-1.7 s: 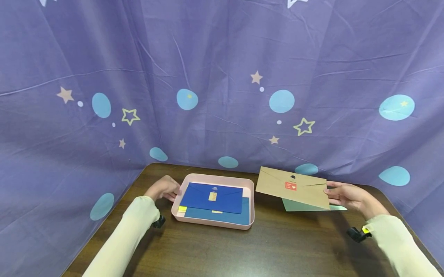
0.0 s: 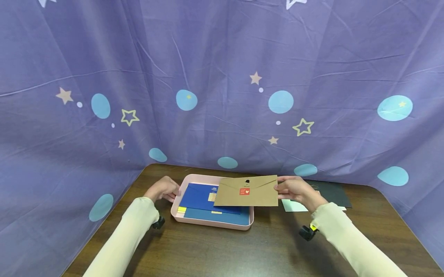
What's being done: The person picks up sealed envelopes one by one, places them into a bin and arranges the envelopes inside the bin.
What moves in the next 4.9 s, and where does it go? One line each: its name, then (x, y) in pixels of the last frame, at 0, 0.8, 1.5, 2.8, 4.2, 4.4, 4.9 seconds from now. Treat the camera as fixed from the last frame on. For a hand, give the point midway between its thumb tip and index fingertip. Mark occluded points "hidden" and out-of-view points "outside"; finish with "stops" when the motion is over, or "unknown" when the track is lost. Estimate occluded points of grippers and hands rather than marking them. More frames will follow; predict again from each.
brown envelope with red sticker: (247, 191) (236, 191) (225, 190) (216, 191) (212, 194) (211, 196) (211, 199)
right hand: (270, 184) (256, 184) (246, 184) (238, 186) (234, 190) (234, 192) (234, 196)

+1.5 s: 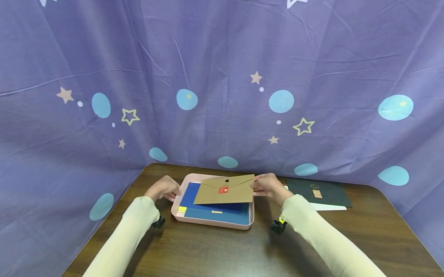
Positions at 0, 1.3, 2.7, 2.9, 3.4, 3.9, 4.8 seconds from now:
brown envelope with red sticker: (225, 190) (216, 191) (213, 193) (211, 196) (211, 199) (211, 199) (211, 202)
right hand: (246, 184) (238, 186) (235, 190) (234, 192) (234, 196) (235, 198) (236, 201)

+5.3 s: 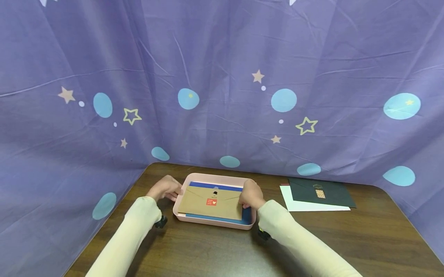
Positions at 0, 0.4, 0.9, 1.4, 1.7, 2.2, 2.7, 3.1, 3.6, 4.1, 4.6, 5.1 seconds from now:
right hand: (238, 200) (238, 200) (239, 198) (246, 187) (257, 180) (290, 171) (313, 170) (327, 173) (336, 181) (341, 190) (345, 195) (345, 196)

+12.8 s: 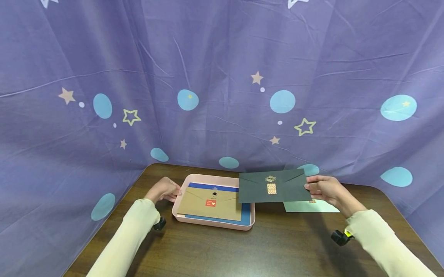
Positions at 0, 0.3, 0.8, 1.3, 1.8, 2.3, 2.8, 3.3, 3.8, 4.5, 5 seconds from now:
dark green envelope: (273, 187) (268, 189) (261, 189) (255, 193) (253, 194) (254, 195) (247, 194) (238, 193) (229, 192) (222, 191) (218, 192)
right hand: (298, 185) (294, 186) (288, 187) (280, 189) (276, 190) (276, 190) (269, 188) (259, 187) (250, 186) (244, 187) (239, 187)

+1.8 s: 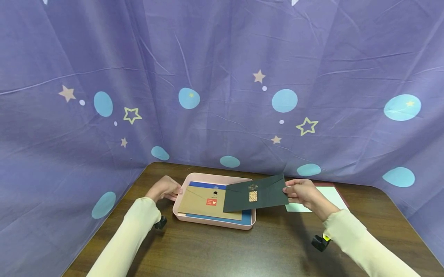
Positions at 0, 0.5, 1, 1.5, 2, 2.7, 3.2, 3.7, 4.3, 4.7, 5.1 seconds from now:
dark green envelope: (255, 194) (255, 194) (248, 194) (239, 193) (230, 191) (223, 191) (219, 191) (214, 194) (213, 195) stops
right hand: (277, 190) (277, 190) (271, 188) (260, 187) (251, 185) (245, 186) (240, 187) (237, 189) (237, 192) (237, 195) (236, 197)

